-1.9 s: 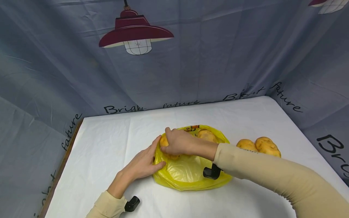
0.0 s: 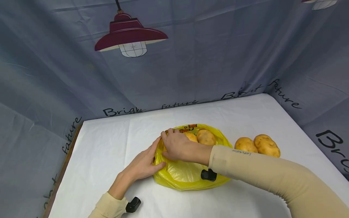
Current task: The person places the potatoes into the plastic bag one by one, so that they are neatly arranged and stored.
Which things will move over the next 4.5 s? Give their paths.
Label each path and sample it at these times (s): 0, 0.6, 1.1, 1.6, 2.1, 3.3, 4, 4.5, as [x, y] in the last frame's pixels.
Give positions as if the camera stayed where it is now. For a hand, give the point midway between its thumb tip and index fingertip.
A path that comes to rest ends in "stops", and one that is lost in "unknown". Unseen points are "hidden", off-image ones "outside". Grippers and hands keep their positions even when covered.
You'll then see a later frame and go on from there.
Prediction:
right hand: [167, 144] [162, 144] [165, 144] [184, 133] [219, 123] [267, 134] [265, 140] [270, 141]

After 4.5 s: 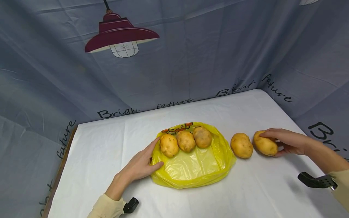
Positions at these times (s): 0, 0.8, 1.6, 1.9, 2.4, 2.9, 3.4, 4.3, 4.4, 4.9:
large oblong yellow potato: [266, 143] [257, 131] [220, 138] [212, 141] [208, 155] [211, 163] [210, 163] [213, 161] stops
right hand: [264, 136] [261, 122] [219, 129] [211, 133] [207, 147] [210, 159] [208, 160] [210, 148] [210, 145] [198, 125]

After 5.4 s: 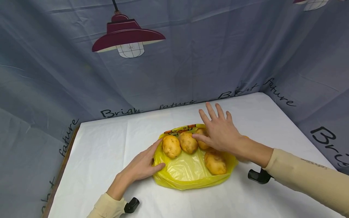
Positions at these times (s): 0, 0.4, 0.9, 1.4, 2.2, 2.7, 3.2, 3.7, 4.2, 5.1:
yellow potato: [244, 148] [244, 148] [244, 148] [244, 148] [242, 148] [241, 147] [242, 144] [243, 141] [231, 141] [200, 156]
right hand: [202, 123] [217, 120] [243, 125] [257, 133] [241, 139] [240, 142] [241, 138] [241, 135] [227, 136] [196, 152]

